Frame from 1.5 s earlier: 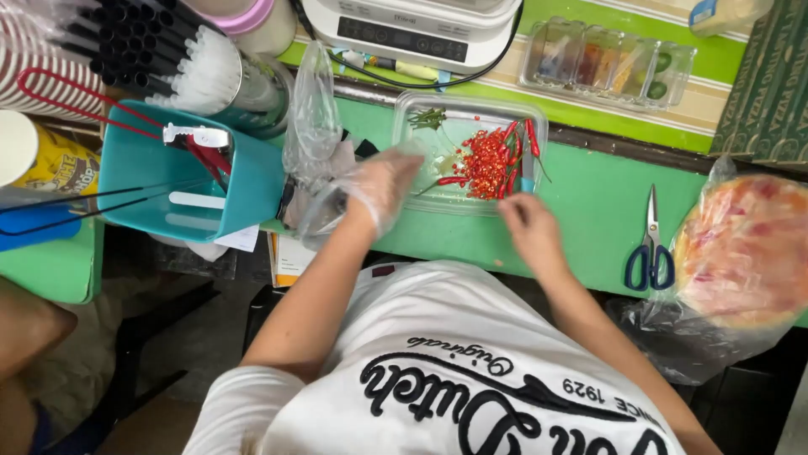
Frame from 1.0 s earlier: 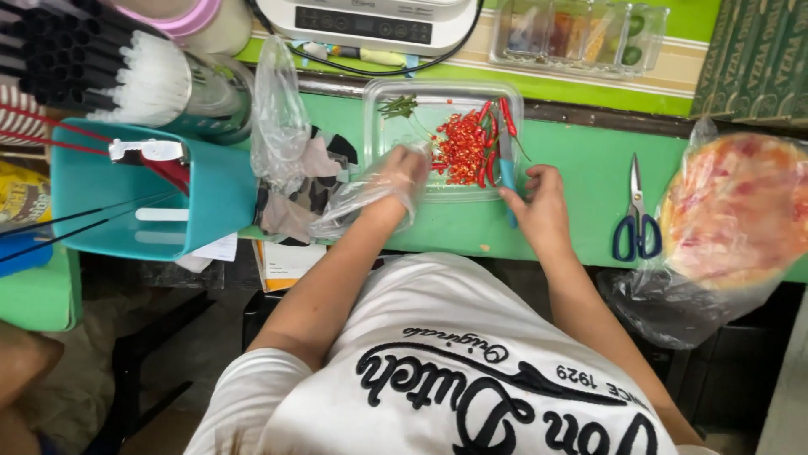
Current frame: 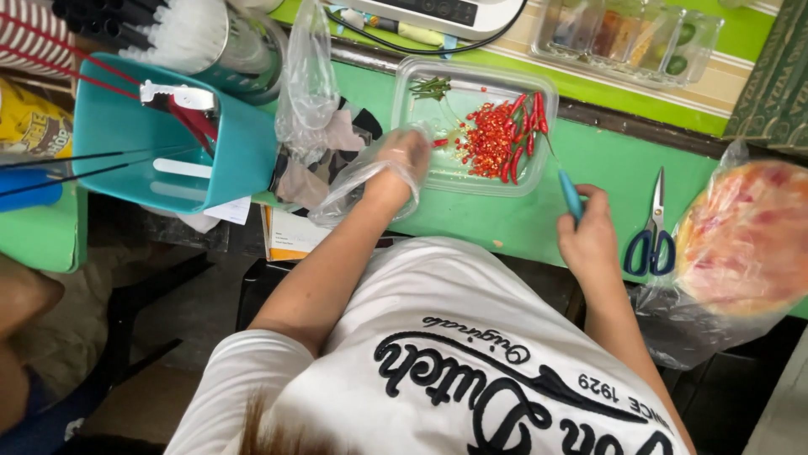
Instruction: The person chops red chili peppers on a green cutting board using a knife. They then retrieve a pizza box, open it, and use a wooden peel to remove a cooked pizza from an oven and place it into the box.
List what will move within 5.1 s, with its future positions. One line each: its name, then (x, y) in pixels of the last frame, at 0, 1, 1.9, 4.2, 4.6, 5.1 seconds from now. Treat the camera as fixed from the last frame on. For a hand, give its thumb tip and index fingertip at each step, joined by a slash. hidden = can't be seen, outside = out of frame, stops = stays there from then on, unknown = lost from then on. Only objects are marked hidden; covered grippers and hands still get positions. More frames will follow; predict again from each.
small knife with teal handle: (563, 177) (470, 177) (466, 170) (462, 167) (470, 168) (464, 171)
left hand: (426, 156)/(422, 152) (436, 157)/(428, 156) (434, 159)/(424, 158) (434, 170)/(426, 165) (434, 171)/(425, 162) (433, 163)/(427, 160)
right hand: (567, 217)/(580, 190) (477, 208)/(470, 175) (473, 210)/(465, 175) (476, 208)/(465, 176) (479, 206)/(472, 172) (475, 210)/(465, 179)

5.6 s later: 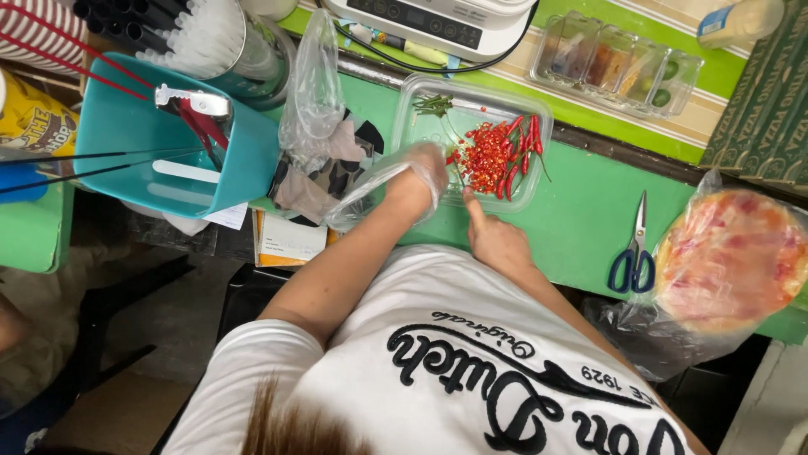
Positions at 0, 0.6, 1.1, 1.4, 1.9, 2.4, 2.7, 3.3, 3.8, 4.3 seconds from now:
right hand: (472, 227)/(465, 193) (474, 225)/(468, 195) (476, 222)/(469, 197) (472, 226)/(463, 194) (473, 231)/(463, 199) (484, 222)/(481, 195) (479, 223)/(474, 195) (474, 220)/(468, 194) (471, 226)/(459, 194) (481, 221)/(477, 194)

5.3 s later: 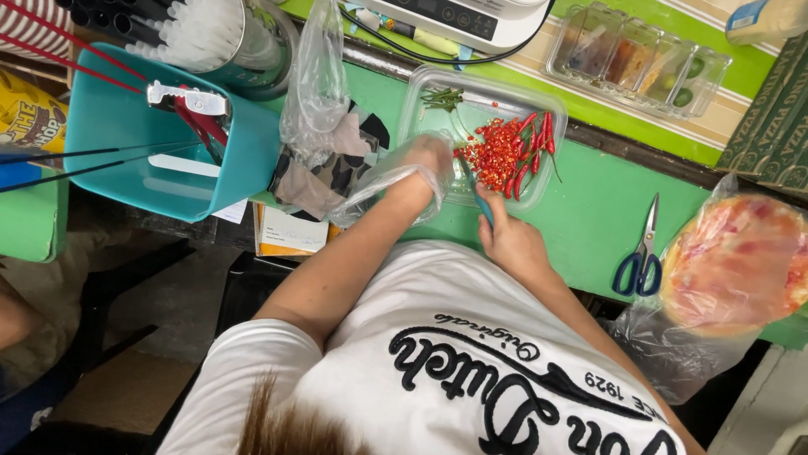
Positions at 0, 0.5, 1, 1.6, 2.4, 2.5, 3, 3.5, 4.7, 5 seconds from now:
small knife with teal handle: (476, 188) (470, 184) (473, 188) (482, 194) (472, 192) (469, 185) (469, 187) (471, 193) (511, 183) (460, 168)
left hand: (454, 171)/(443, 171) (446, 172)/(438, 169) (448, 165)/(440, 164) (452, 167)/(444, 164) (451, 165)/(447, 164) (450, 167)/(447, 165) (449, 169)/(442, 167) (447, 188)/(433, 174) (458, 152)/(457, 165) (472, 173)/(470, 167)
right hand: (482, 222)/(478, 195) (477, 223)/(469, 192) (482, 228)/(472, 194) (489, 229)/(485, 199) (481, 227)/(475, 198) (476, 224)/(469, 195) (477, 228)/(469, 194) (484, 233)/(473, 199) (489, 218)/(495, 209) (453, 204)/(465, 191)

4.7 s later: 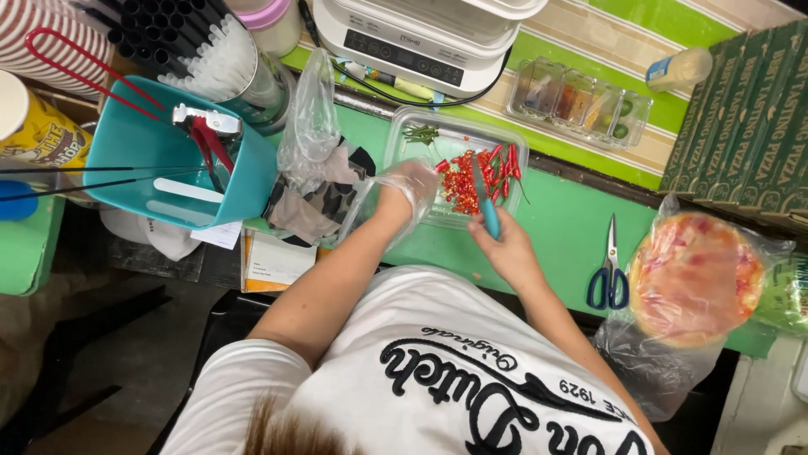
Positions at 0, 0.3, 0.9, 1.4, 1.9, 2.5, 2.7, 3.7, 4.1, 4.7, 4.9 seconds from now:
small knife with teal handle: (484, 197) (438, 185) (444, 197) (432, 194) (366, 218) (365, 249) (425, 217) (469, 217) (453, 211) (448, 214) (446, 213)
red chili pepper with green stem: (441, 167) (440, 168) (439, 170) (439, 170) (439, 170) (439, 170) (439, 170) (428, 179) (427, 183) stops
left hand: (435, 176)/(435, 189) (449, 193)/(447, 188) (434, 186)/(430, 178) (428, 174)/(416, 167) (418, 154)/(417, 144) (390, 141)/(386, 141) (344, 186)/(359, 186) (422, 187)/(413, 187) (412, 199)/(407, 201) (413, 195)/(413, 195) (409, 191)/(409, 190)
right hand: (466, 229)/(471, 221) (434, 217)/(443, 206) (438, 225)/(442, 218) (414, 226)/(433, 197) (375, 234)/(376, 219) (373, 263)/(374, 251) (416, 234)/(420, 218) (473, 242)/(478, 230) (457, 236)/(469, 232) (452, 239)/(464, 238) (451, 238)/(462, 238)

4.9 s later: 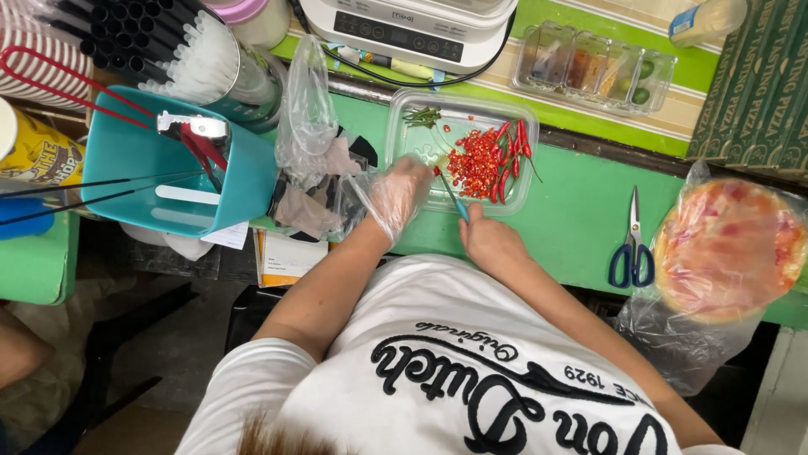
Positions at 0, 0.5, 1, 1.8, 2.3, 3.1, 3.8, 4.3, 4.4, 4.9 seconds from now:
small knife with teal handle: (454, 198) (451, 200) (463, 192) (466, 192) (461, 197) (478, 190) (470, 190) (466, 191) stops
left hand: (418, 175)/(418, 174) (426, 176)/(421, 179) (409, 186)/(410, 190) (430, 181)/(422, 182) (428, 181)/(421, 183) (422, 185)/(417, 189) (420, 189)/(415, 194) (420, 189)/(414, 196) stops
right hand: (461, 224)/(474, 223) (457, 223)/(468, 220) (469, 217)/(483, 215) (472, 216)/(483, 216) (462, 221)/(477, 222) (481, 215)/(495, 218) (474, 215)/(489, 216) (472, 216)/(485, 216) (471, 216)/(484, 217) (464, 216)/(480, 217)

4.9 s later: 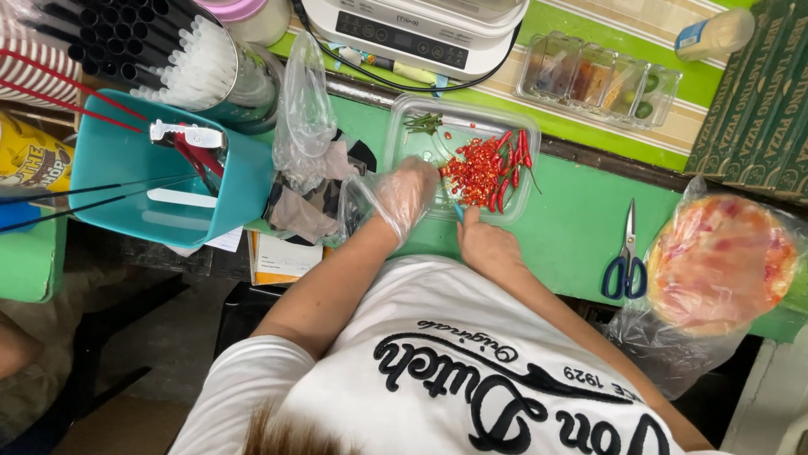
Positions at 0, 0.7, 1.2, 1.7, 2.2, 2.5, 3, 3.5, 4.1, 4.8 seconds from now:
left hand: (415, 197)/(410, 204) (429, 185)/(420, 189) (419, 186)/(413, 191) (411, 190)/(408, 195) (427, 192)/(418, 194) (424, 189)/(416, 193) (420, 186)/(412, 192) (419, 186)/(411, 190) (419, 189)/(414, 187) (420, 183)/(415, 184)
right hand: (455, 226)/(471, 227) (465, 232)/(477, 231) (460, 232)/(472, 233) (451, 231)/(463, 230) (472, 223)/(480, 227) (464, 228)/(476, 232) (461, 230)/(473, 233) (457, 227)/(471, 231) (462, 226)/(474, 230) (455, 230)/(470, 232)

